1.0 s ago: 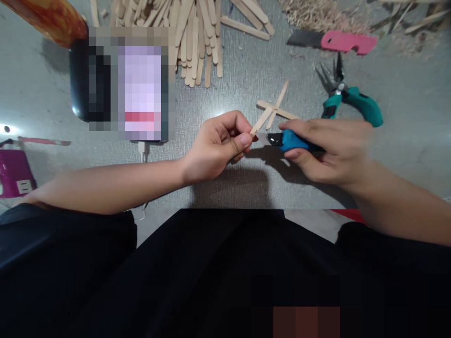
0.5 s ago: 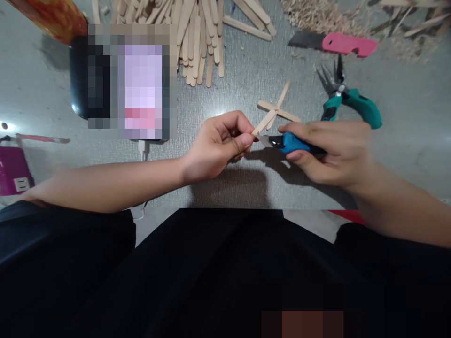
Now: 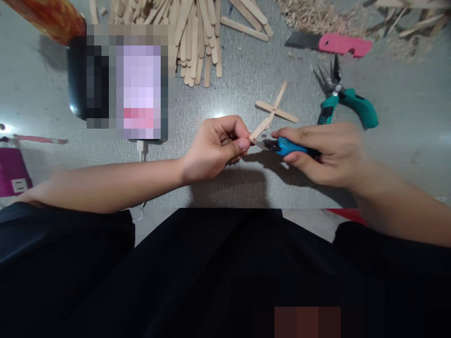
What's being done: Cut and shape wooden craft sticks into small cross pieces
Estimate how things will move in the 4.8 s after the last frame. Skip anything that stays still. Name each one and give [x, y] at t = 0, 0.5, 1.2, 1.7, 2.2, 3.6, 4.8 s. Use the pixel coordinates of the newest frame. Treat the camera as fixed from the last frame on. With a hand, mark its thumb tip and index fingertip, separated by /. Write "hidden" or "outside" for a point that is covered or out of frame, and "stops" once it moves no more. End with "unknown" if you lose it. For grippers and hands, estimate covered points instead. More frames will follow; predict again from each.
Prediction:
blue utility knife: [292, 147] [289, 146] [296, 140] [291, 142] [292, 138] [317, 125] [292, 133]
wooden craft stick: [252, 137] [250, 139] [250, 127] [249, 134] [249, 130] stops
left hand: [266, 147]/[240, 146] [269, 152]/[239, 147] [266, 128]/[241, 137] [269, 142]/[238, 143] [269, 141]/[240, 140] [268, 133]/[245, 138] [267, 131]/[246, 137]
right hand: [280, 158]/[265, 141] [273, 158]/[264, 132] [283, 152]/[270, 125] [277, 151]/[264, 137] [271, 153]/[269, 121] [306, 142]/[291, 121] [278, 144]/[277, 122]

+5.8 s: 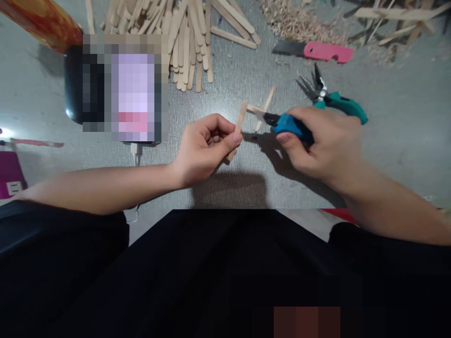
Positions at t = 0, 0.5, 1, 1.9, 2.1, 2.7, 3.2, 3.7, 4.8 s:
blue utility knife: [291, 126] [287, 126] [283, 125] [283, 131] [282, 132] [285, 131] [285, 133] [315, 97] [328, 161]
wooden craft stick: [237, 131] [250, 154] [251, 153] [253, 157] [253, 156] [253, 160] [256, 164] [241, 148] [248, 138]
left hand: [252, 135]/[233, 140] [263, 171]/[242, 163] [258, 166]/[242, 162] [262, 171]/[246, 165] [262, 171]/[245, 164] [264, 170]/[244, 167] [265, 173]/[246, 171] [240, 152]/[243, 143] [240, 188]/[261, 153]
right hand: [276, 136]/[279, 123] [244, 153]/[250, 157] [251, 157]/[264, 162] [254, 165]/[263, 163] [252, 167]/[262, 161] [254, 167]/[264, 159] [256, 171]/[263, 162] [287, 109]/[291, 109] [282, 158]/[280, 134]

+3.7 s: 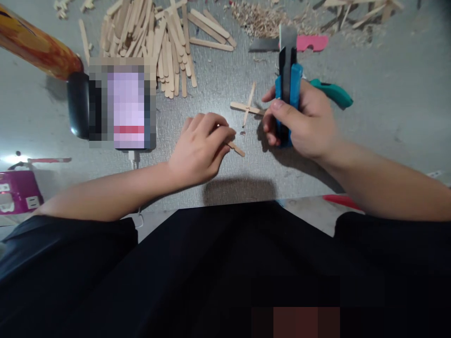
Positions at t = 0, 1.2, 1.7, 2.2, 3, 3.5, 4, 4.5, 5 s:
blue utility knife: [287, 86] [309, 145] [305, 141] [294, 145] [290, 151] [287, 155] [291, 152] [290, 147] [289, 155]
wooden craft stick: [231, 145] [238, 134] [240, 137] [240, 137] [241, 136] [241, 136] [239, 136] [234, 137] [237, 142]
left hand: [230, 148]/[233, 139] [236, 184]/[251, 147] [239, 185]/[252, 146] [238, 184]/[252, 146] [238, 182]/[253, 147] [240, 183]/[252, 149] [240, 184]/[253, 148] [238, 183]/[235, 143] [236, 174]/[234, 132]
right hand: [263, 101]/[269, 100] [268, 148]/[263, 125] [271, 146]/[262, 131] [268, 149]/[256, 137] [264, 153]/[252, 139] [261, 149]/[253, 147] [255, 144]/[253, 148] [250, 146]/[241, 138] [251, 149]/[240, 145]

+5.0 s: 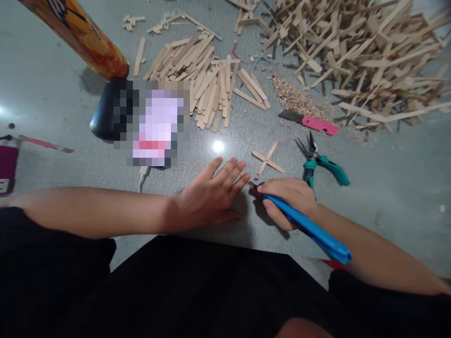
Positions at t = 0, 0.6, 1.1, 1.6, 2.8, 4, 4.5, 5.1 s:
blue utility knife: [301, 222] [300, 222] [304, 220] [309, 213] [296, 222] [302, 218] [302, 218] [294, 223]

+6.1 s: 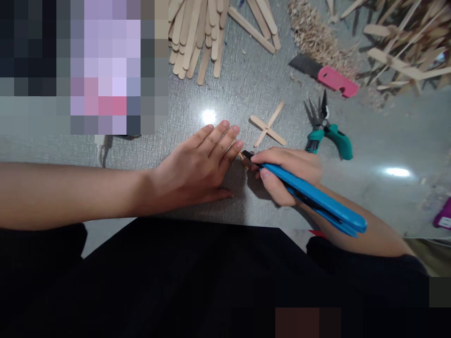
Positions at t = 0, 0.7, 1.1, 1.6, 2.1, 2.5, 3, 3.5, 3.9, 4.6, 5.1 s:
blue utility knife: [305, 192] [305, 192] [298, 200] [297, 200] [296, 202] [301, 202] [301, 199] [299, 202] [299, 204] [309, 200] [305, 198]

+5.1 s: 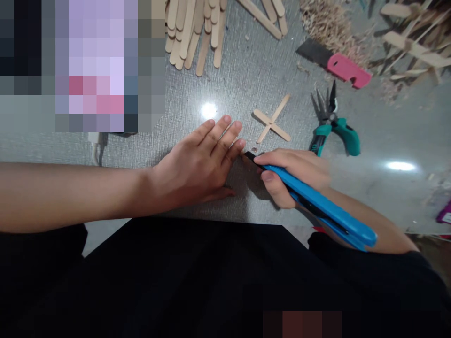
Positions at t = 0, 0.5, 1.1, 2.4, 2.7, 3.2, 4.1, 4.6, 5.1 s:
blue utility knife: [311, 198] [308, 206] [302, 206] [305, 206] [305, 204] [316, 200] [314, 204] [320, 213] [324, 200]
left hand: [232, 187]/[244, 139] [234, 185]/[244, 141] [232, 186]/[242, 139] [233, 185]/[244, 140] [233, 185]/[242, 139] [232, 184]/[243, 141] [231, 183]/[244, 142] [232, 185]/[239, 138] [237, 191]/[242, 150]
right hand: [261, 172]/[253, 166] [256, 171]/[248, 170] [257, 174]/[249, 171] [257, 168]/[248, 166] [255, 173]/[246, 170] [261, 172]/[252, 169] [256, 169]/[247, 166] [266, 180]/[259, 172] [268, 167]/[263, 164]

